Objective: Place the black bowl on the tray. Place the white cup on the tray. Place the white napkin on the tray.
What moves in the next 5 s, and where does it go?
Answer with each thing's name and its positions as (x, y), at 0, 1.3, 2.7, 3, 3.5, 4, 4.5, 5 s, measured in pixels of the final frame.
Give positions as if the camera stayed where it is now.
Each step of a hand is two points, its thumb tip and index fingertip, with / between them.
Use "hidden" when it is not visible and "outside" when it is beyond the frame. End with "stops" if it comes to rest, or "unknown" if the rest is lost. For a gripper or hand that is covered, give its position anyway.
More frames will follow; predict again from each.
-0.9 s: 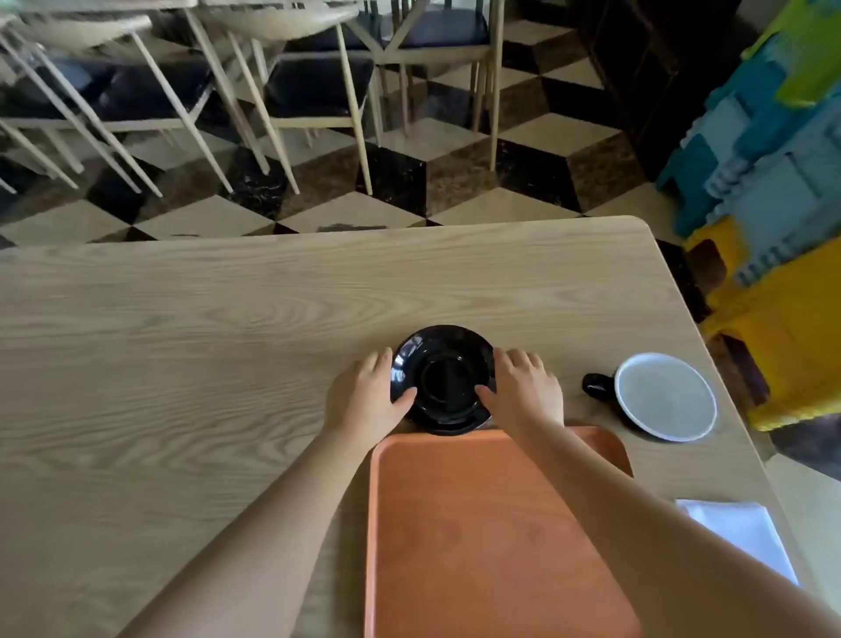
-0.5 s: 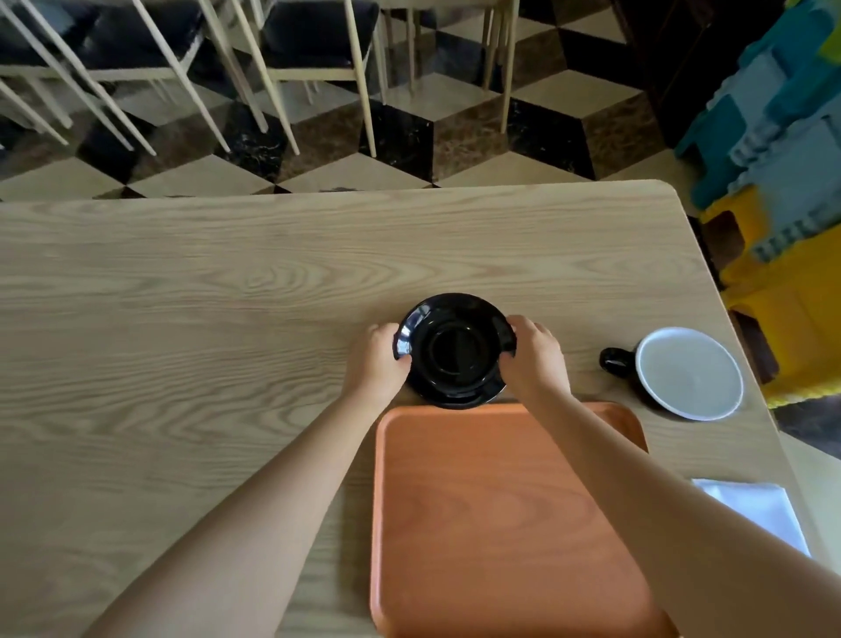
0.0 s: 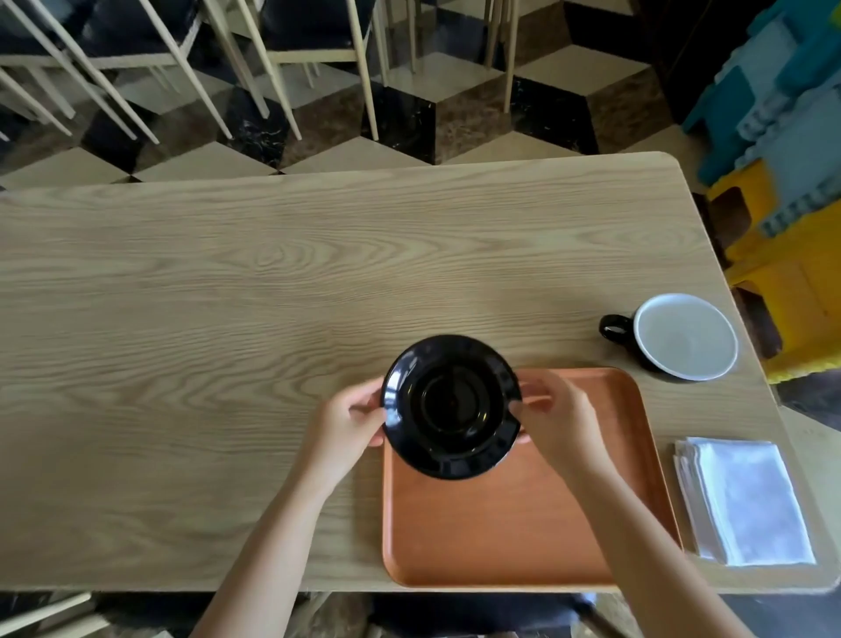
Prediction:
black shallow bowl: (451, 405) (443, 433) stops
white cup with black handle: (683, 338) (683, 338) (613, 379) (608, 394) stops
left hand: (385, 411)/(397, 373) (424, 379)/(427, 366) (566, 424)/(567, 373) (560, 441)/(561, 390) (585, 442)/(562, 393) (707, 565)/(721, 497) (719, 595)/(738, 530) (695, 531)/(678, 481)
right hand: (517, 407)/(508, 383) (564, 410)/(562, 385) (637, 431)/(655, 350) (636, 447)/(648, 365) (631, 448)/(654, 365) (737, 503)/(773, 456) (765, 517)/(785, 472) (797, 524)/(811, 492)

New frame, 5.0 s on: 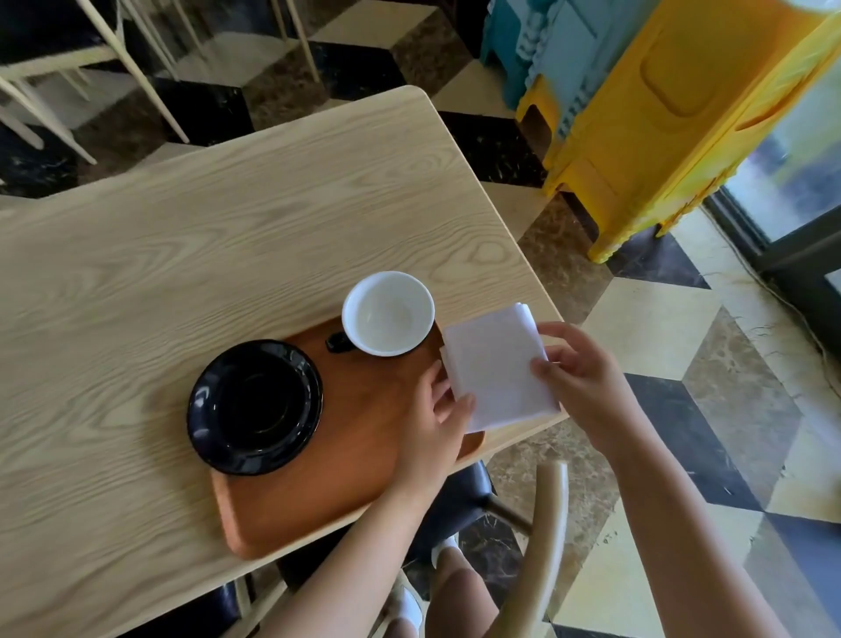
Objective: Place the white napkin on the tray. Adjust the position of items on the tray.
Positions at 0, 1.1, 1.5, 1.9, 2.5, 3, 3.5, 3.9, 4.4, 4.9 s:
black shallow bowl: (255, 406) (255, 406) (255, 406) (255, 408) (266, 431) (270, 433) (259, 440) stops
white cup with black handle: (388, 314) (388, 314) (388, 314) (388, 314) (388, 314) (388, 314) (388, 314) (390, 315) (371, 333) (368, 335)
folded white napkin: (499, 367) (423, 417) stops
left hand: (472, 400)/(457, 366) (410, 467)/(409, 421) (409, 466)/(409, 416) (290, 498)/(273, 449) (262, 548)/(257, 492) (267, 549)/(263, 494) (318, 333)/(301, 324) (358, 321)/(343, 316) (327, 343)/(329, 325) (321, 375)/(306, 344)
right hand: (533, 362)/(522, 333) (449, 446)/(436, 401) (446, 449)/(434, 403) (350, 467)/(326, 426) (342, 490)/(319, 455) (345, 494)/(323, 459) (414, 308)/(423, 282) (430, 298)/(426, 287) (415, 320)/(389, 297) (424, 362)/(417, 325)

